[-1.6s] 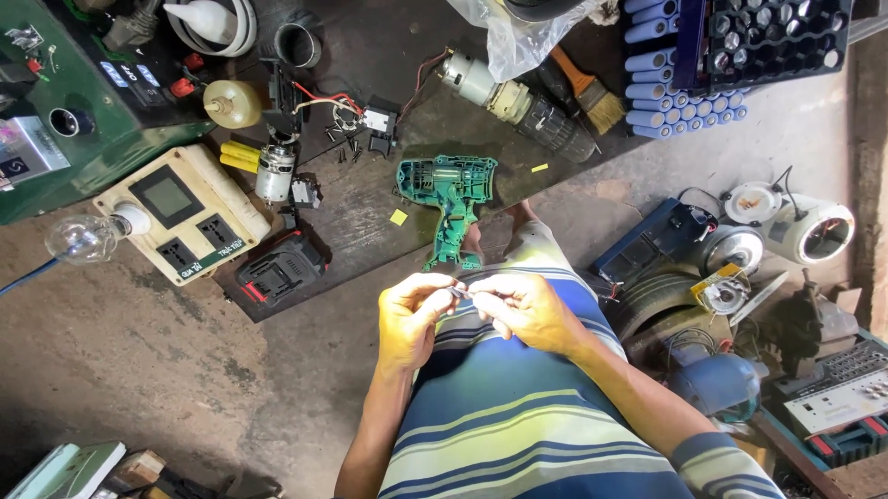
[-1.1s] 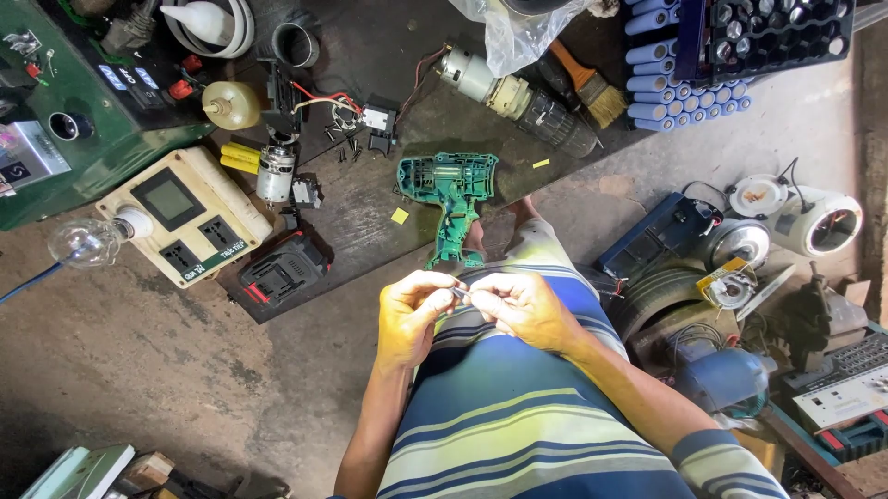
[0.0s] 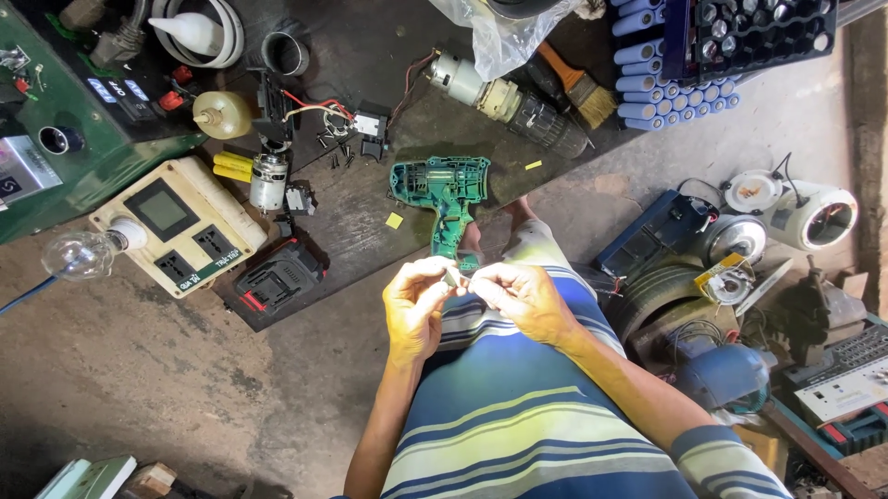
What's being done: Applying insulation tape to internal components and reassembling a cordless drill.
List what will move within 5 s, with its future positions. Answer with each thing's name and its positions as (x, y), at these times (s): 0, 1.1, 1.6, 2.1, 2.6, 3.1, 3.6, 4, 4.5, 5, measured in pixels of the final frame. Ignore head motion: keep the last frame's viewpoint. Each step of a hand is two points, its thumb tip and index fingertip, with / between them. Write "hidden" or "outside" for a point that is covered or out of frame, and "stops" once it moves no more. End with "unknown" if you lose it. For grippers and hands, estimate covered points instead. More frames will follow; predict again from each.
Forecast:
green drill housing half: (443, 193) (443, 193) (437, 183) (434, 182) (443, 179) (432, 178) (418, 187) stops
metal tweezers: (476, 286) (529, 233) (538, 234) (537, 236) (537, 235) (537, 234) (547, 192) (550, 191) (552, 193) (545, 198)
yellow-backed tape square: (454, 280) (511, 219) (520, 220) (519, 222) (519, 221) (516, 223) (525, 189) (528, 190) (531, 192) (524, 198)
left hand: (447, 281)/(441, 271) (448, 224)/(448, 216) (450, 214)/(451, 210) (450, 209)/(449, 208) (451, 206)/(449, 206) (444, 199)/(444, 202) (432, 208)/(432, 210) stops
right hand: (478, 283)/(472, 291) (528, 231)/(521, 239) (537, 232)/(532, 242) (537, 234)/(532, 246) (534, 233)/(530, 243) (537, 233)/(529, 241) (548, 194)/(541, 202) stops

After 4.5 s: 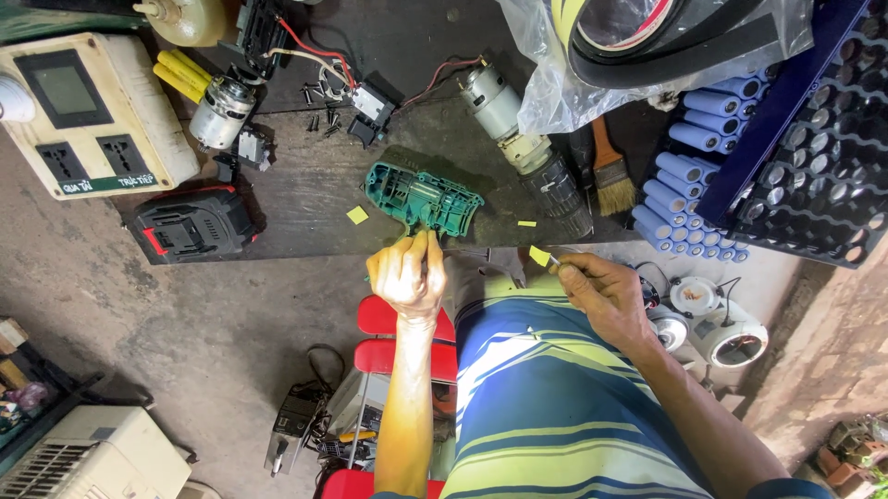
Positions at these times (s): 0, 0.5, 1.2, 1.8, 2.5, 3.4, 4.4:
metal tweezers: (561, 265) (551, 263) (541, 260) (531, 253) (528, 227) (524, 297) (447, 313)
yellow-backed tape square: (540, 255) (530, 255) (520, 250) (510, 243) (503, 207) (522, 213) (522, 213)
yellow-backed tape square: (357, 215) (357, 215) (357, 215) (357, 215) (357, 215) (407, 269) (426, 296)
left hand: (429, 231)/(427, 234) (431, 231)/(428, 233) (424, 239)/(397, 226) (433, 231)/(412, 223) (360, 227)/(348, 215) (407, 275)/(401, 259) (416, 305)/(420, 276)
right hand: (563, 266)/(551, 267) (556, 266)/(545, 264) (546, 261)/(534, 260) (536, 256)/(524, 255) (523, 229)/(520, 221) (510, 299)/(512, 286) (445, 329)/(445, 307)

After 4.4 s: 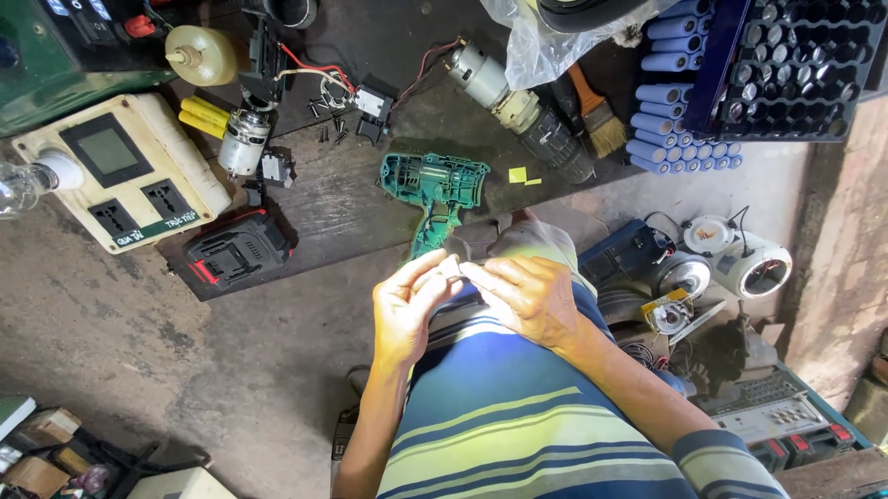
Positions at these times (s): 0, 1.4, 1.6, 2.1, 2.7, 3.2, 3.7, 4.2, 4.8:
metal tweezers: (476, 274) (471, 285) (470, 289) (469, 292) (479, 280) (510, 246) (534, 234) (549, 228) (545, 232)
yellow-backed tape square: (451, 270) (450, 280) (449, 283) (450, 287) (453, 278) (486, 237) (511, 223) (528, 215) (525, 218)
left hand: (444, 280)/(441, 254) (456, 290)/(445, 274) (449, 293)/(444, 276) (450, 290)/(446, 271) (447, 289)/(437, 280) (443, 271)/(436, 267) (449, 225)/(451, 222) (443, 222)/(446, 219) (441, 221)/(447, 213)
right hand: (478, 288)/(472, 272) (472, 290)/(464, 287) (471, 290)/(464, 287) (470, 295)/(458, 287) (479, 281)/(470, 274) (507, 256)/(497, 245) (531, 241)/(524, 231) (547, 233)/(539, 224) (544, 237)/(535, 227)

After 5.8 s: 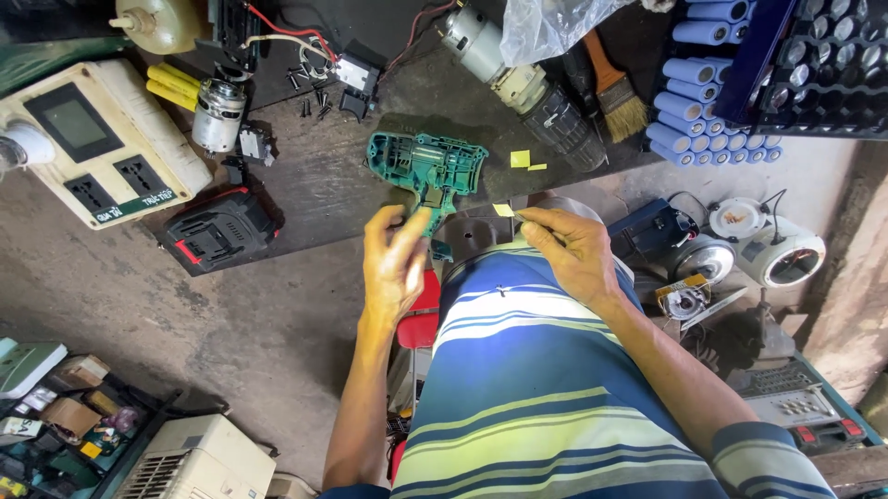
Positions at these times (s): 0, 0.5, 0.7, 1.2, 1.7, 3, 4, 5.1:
metal tweezers: (530, 219) (534, 218) (530, 216) (540, 208) (543, 205) (530, 196) (603, 185) (611, 89)
yellow-backed tape square: (504, 209) (507, 206) (504, 206) (519, 195) (523, 191) (516, 157) stops
left hand: (421, 234)/(426, 205) (435, 194)/(408, 191) (436, 194)/(412, 193) (442, 200)/(417, 199) (442, 192)/(419, 197) (429, 206)/(413, 203) (445, 224)/(425, 207) (448, 227)/(430, 207)
right hand: (527, 227)/(521, 214) (527, 224)/(523, 213) (524, 225)/(520, 214) (539, 217)/(535, 205) (542, 212)/(539, 199) (524, 208)/(522, 188) (593, 191)/(596, 177) (628, 105)/(634, 86)

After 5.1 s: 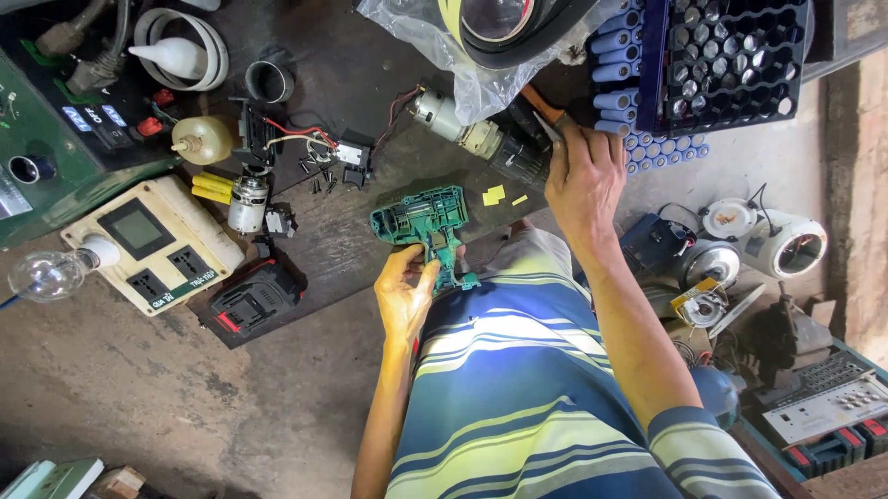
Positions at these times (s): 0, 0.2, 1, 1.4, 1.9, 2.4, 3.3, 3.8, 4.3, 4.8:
right hand: (557, 141)/(558, 127) (532, 168)/(543, 150) (495, 250)/(500, 243) (438, 257)/(457, 248) (438, 251)/(456, 248) (437, 250)/(455, 249) (436, 245)/(453, 248) (431, 243)/(453, 248) (449, 247)/(462, 246) (492, 170)/(530, 139)

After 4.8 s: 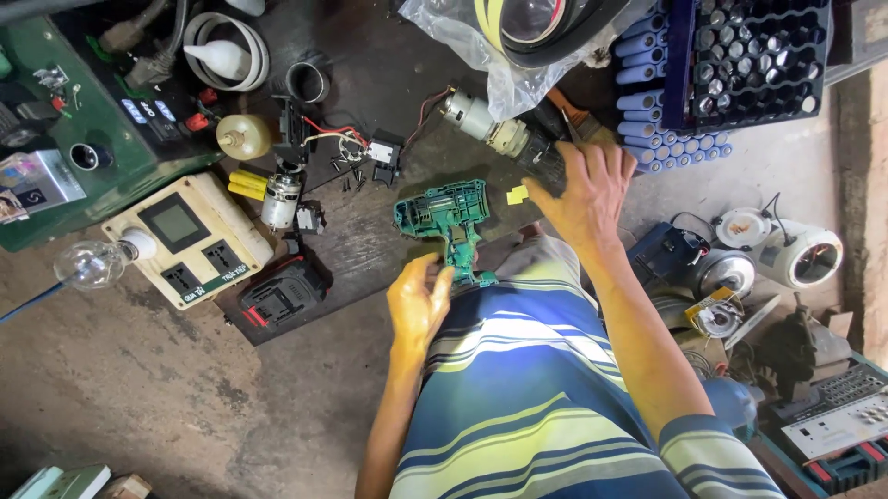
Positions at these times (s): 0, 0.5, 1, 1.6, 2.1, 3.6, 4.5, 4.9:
drill motor, gearbox and chuck assembly with wiring: (509, 137) (513, 140) (510, 184) (456, 289) (433, 260) (479, 304) stops
left hand: (453, 267)/(438, 254) (457, 147)/(472, 89) (451, 189)/(472, 145) (401, 308)/(407, 288) (361, 291)/(375, 292) (454, 329)/(439, 292) stops
right hand: (520, 173)/(559, 143) (518, 168)/(555, 133) (534, 202)/(554, 162) (493, 286)/(479, 255) (453, 248)/(439, 225) (498, 310)/(496, 274) (497, 304)/(498, 271) (504, 324)/(511, 279)

